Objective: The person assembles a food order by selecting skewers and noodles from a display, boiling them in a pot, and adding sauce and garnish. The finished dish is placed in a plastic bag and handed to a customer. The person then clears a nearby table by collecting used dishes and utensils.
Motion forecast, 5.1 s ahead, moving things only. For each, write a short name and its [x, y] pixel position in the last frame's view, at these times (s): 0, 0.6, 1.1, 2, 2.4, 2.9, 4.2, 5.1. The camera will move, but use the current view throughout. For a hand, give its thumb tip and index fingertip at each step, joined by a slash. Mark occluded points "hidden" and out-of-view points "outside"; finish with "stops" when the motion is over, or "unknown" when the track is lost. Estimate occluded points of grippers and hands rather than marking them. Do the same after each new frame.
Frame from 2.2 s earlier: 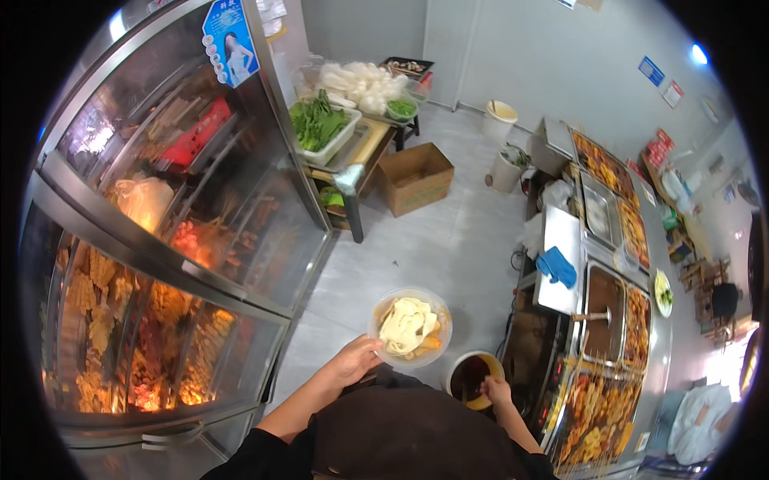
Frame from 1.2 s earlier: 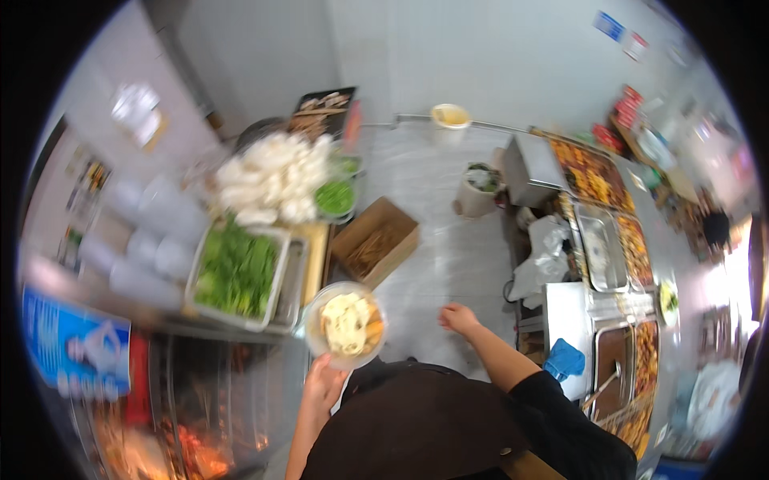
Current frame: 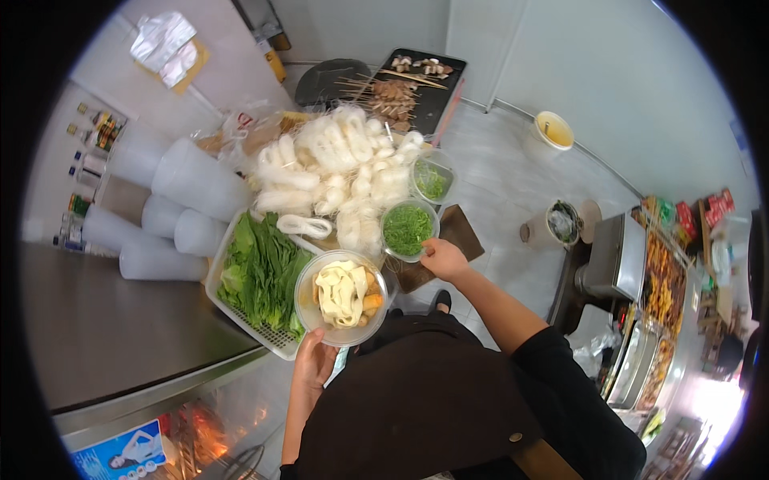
clear plastic bowl of noodles: [341, 296] [341, 280] [353, 264] [371, 269] [459, 306] [539, 412] outside outside
pinch of chopped green onions: hidden hidden hidden [408, 237] [450, 308] [525, 412] [566, 479] outside
left hand: [319, 329]/[330, 315] [319, 310]/[332, 297] [325, 287]/[340, 271] [346, 289]/[352, 275] [430, 316]/[439, 305] [523, 411]/[522, 406] [573, 474]/[565, 472] outside
right hand: [422, 258]/[424, 247] [428, 255]/[432, 235] [410, 245]/[413, 222] [405, 246]/[404, 240] [482, 322]/[484, 303] [549, 443]/[558, 436] outside outside

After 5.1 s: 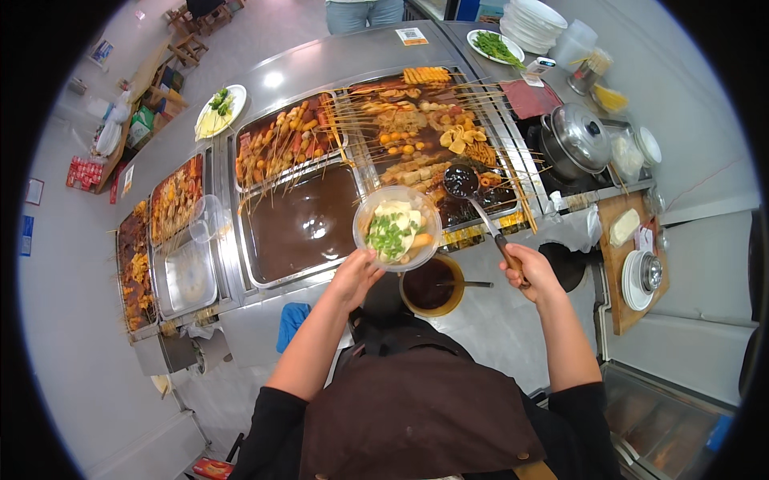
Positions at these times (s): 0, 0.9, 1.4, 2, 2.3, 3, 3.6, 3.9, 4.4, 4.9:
clear plastic bowl of noodles: [396, 228] [408, 218] [398, 222] [417, 211] [411, 219] [400, 226] [420, 211] [415, 215] [401, 227] [399, 228]
steel ladle with wooden handle: [483, 216] [486, 217] [479, 214] [467, 223] [487, 210] [481, 217] [475, 229] [483, 209] [477, 215] [473, 214]
pinch of chopped green onions: [388, 235] [394, 231] [386, 235] [406, 226] [398, 240] [390, 246] [410, 233] [407, 238] [392, 250] [392, 252]
left hand: [370, 251]/[377, 246] [382, 238]/[388, 237] [373, 243]/[378, 242] [395, 231]/[398, 229] [385, 239]/[392, 236] [375, 248]/[383, 242] [398, 232]/[401, 229] [392, 235]/[397, 233] [377, 249]/[382, 246] [379, 249]/[384, 248]
right hand: [510, 245]/[506, 252] [500, 260]/[501, 250] [502, 244]/[496, 248] [505, 273]/[499, 261] [508, 264]/[509, 248] [503, 241]/[499, 247] [514, 268]/[504, 261] [519, 269]/[521, 246] [493, 247]/[488, 246] [519, 254]/[507, 255]

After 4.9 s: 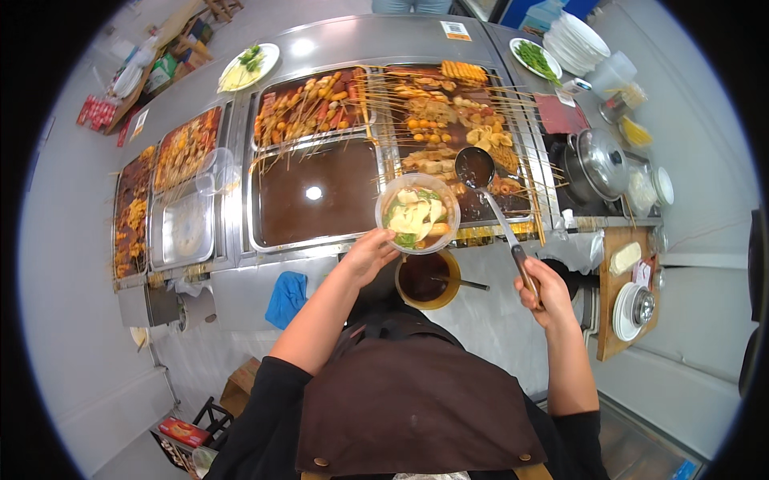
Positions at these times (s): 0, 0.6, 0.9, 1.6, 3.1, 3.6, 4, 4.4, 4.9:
clear plastic bowl of noodles: [417, 214] [340, 244] [255, 290] [237, 304] stops
steel ladle with wooden handle: [497, 214] [396, 249] [336, 240] [327, 203] hidden [308, 224] stops
clear round plastic lid: hidden hidden hidden hidden hidden [208, 434] [243, 323] [231, 304] [221, 305]
pinch of chopped green onions: [404, 236] [339, 267] [265, 307] hidden hidden hidden hidden hidden hidden
left hand: [391, 232]/[395, 231] [325, 267]/[332, 258] [254, 314]/[259, 307] [234, 318]/[245, 309] outside [208, 445]/[209, 442] [228, 313]/[229, 307] [223, 301]/[218, 289] [236, 297]/[218, 279]
right hand: [530, 262]/[517, 261] [452, 307]/[448, 279] [385, 282]/[378, 273] [349, 233]/[350, 210] [247, 429]/[254, 427] [224, 397]/[226, 384] [276, 296]/[289, 289] [258, 288]/[259, 264] [249, 292]/[236, 267]

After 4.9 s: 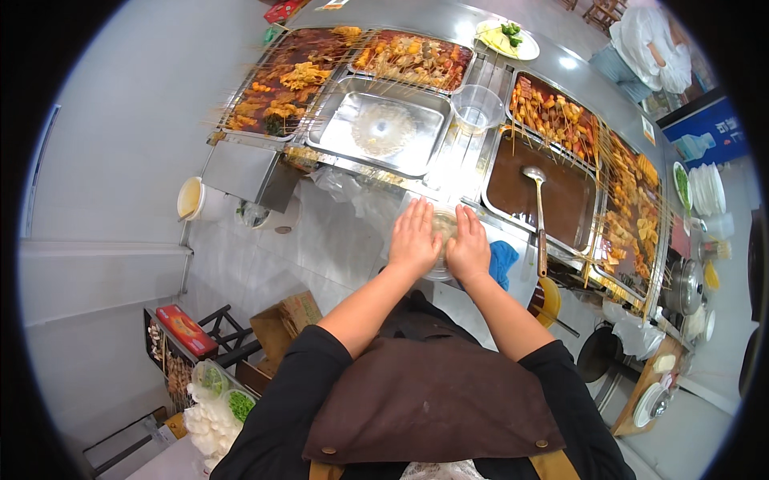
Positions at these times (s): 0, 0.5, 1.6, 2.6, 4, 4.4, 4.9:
clear plastic bag: hidden hidden [341, 228] [405, 258] [408, 278] [407, 271] [387, 266]
left hand: [438, 234]/[428, 204] [441, 242]/[430, 213] [348, 252]/[353, 242] [399, 261]/[399, 263] [412, 270]/[402, 268] [377, 244]/[372, 236] [374, 247]/[374, 228]
right hand: [455, 238]/[460, 207] [478, 241]/[492, 233] [358, 237]/[364, 236] [419, 267]/[434, 243] [423, 266]/[429, 275] [465, 285]/[470, 284] [411, 259]/[414, 245]

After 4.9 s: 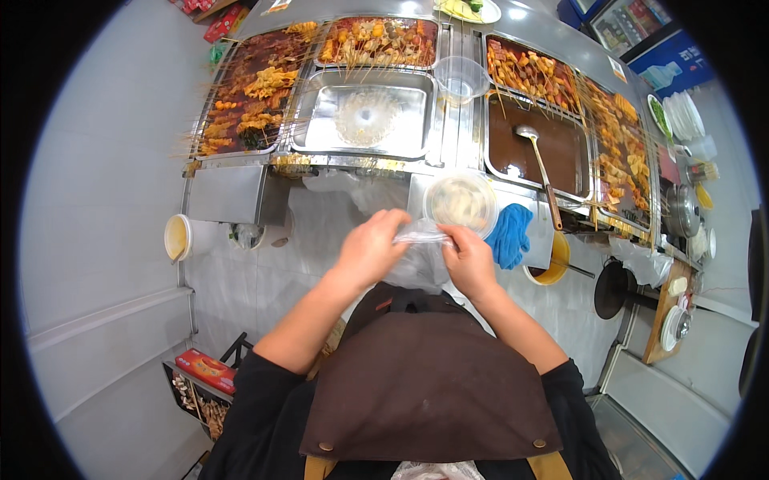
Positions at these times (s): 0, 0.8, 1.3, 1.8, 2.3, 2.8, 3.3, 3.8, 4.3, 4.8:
clear plastic bowl of noodles: [459, 204] [467, 203] [458, 224] [445, 227] [447, 223] [440, 227] [450, 42] outside outside hidden
clear round plastic lid: [459, 202] [467, 201] [458, 222] [445, 226] [447, 222] [441, 225] [451, 35] outside outside hidden
clear plastic bag: [419, 254] [403, 256] [442, 236] [445, 230] [447, 225] [443, 226] [442, 30] outside outside hidden
left hand: [400, 239]/[394, 219] [386, 220]/[384, 218] [421, 198]/[431, 195] [406, 214]/[409, 218] [413, 223]/[409, 227] [447, 210]/[459, 212] [342, 215]/[351, 213] [324, 238]/[329, 236] [337, 244]/[340, 243] [333, 228]/[335, 227]
right hand: [442, 241]/[441, 227] [494, 213]/[491, 203] [498, 236]/[492, 223] [478, 238]/[481, 230] [492, 218]/[487, 232] [453, 213]/[459, 214] outside outside outside [558, 62]/[557, 51]

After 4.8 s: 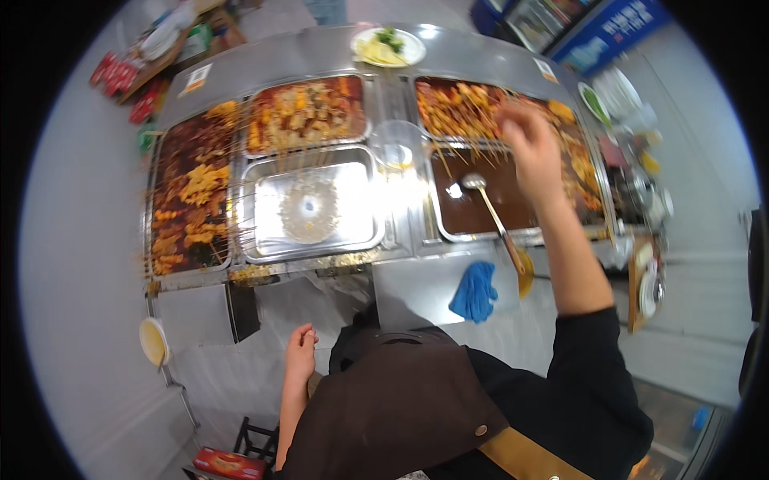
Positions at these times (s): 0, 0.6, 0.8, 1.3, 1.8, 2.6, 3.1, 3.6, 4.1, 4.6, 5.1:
blue cloth: [475, 292] [471, 276] [450, 253] [379, 318] [204, 305] [145, 339] [98, 293] [98, 178] [142, 85] [230, 32] [274, 5]
left hand: [310, 331]/[311, 327] [322, 361]/[321, 353] [327, 394]/[324, 388] [320, 422]/[317, 416] [251, 456]/[252, 452] [137, 399]/[139, 396] [91, 305]/[96, 298] [99, 176]/[104, 174] [127, 86]/[133, 85] [195, 18]/[199, 21] outside
right hand: [508, 129]/[504, 113] [467, 285]/[474, 263] [449, 267]/[449, 248] [380, 318]/[374, 305] [209, 309]/[202, 295] [141, 339]/[146, 329] [93, 288]/[101, 283] [96, 170]/[104, 165] [143, 83]/[149, 80] [234, 30]/[241, 29] [278, 3]/[284, 5]

